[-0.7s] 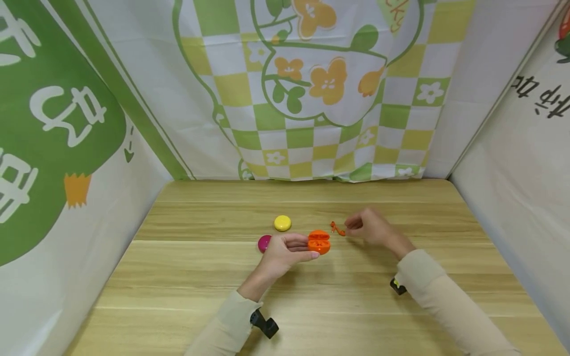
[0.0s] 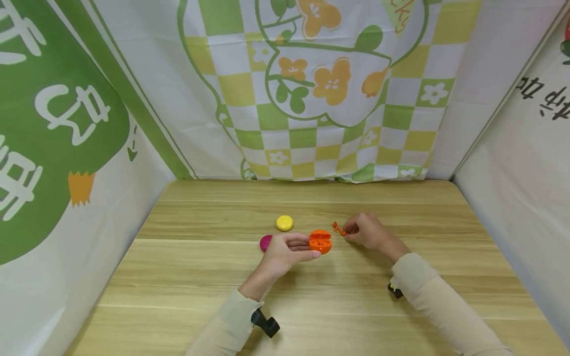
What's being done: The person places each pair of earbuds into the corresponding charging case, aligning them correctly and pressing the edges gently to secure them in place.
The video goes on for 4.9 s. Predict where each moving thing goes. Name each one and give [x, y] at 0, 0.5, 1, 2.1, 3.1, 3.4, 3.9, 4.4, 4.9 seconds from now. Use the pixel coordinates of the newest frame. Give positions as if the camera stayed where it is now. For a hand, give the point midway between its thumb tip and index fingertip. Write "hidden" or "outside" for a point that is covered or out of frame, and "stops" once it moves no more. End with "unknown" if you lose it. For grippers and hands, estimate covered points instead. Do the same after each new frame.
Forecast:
orange earbud: [342, 232] [342, 233] [343, 231] [337, 230] [325, 240] stops
right hand: [335, 234] [334, 233] [336, 232] [330, 228] [322, 240] [318, 236] [316, 236] [316, 238] [319, 230]

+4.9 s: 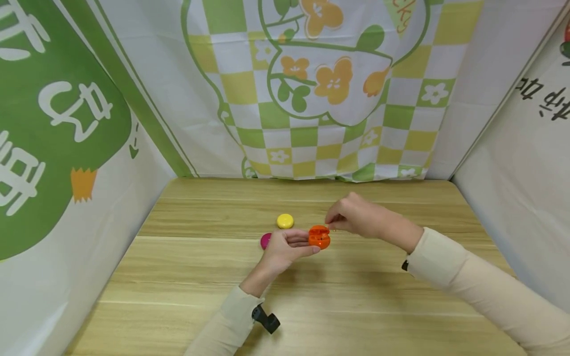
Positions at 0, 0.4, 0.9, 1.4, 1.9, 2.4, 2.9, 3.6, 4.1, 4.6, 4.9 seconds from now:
right hand: [320, 228] [327, 216] [328, 216] [328, 219] [325, 222] [325, 223] [327, 222] [330, 216] [329, 214] [324, 218] [322, 221]

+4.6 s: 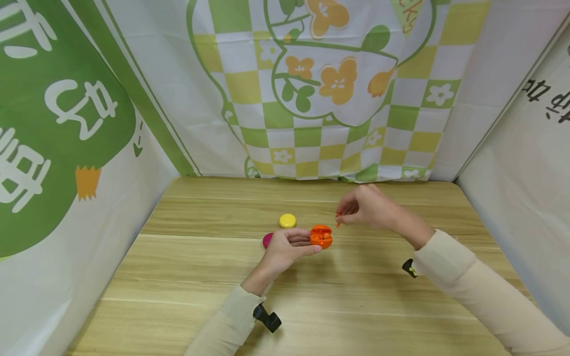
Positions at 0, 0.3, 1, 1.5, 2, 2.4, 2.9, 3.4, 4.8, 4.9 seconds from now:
orange earbud: [338, 220] [335, 224] [322, 229] [319, 231] [317, 233] [317, 234] [317, 236] [317, 235] [321, 238] [321, 238]
right hand: [328, 219] [325, 222] [315, 228] [311, 233] [311, 235] [311, 237] [311, 236] [311, 237] [322, 228] [321, 229]

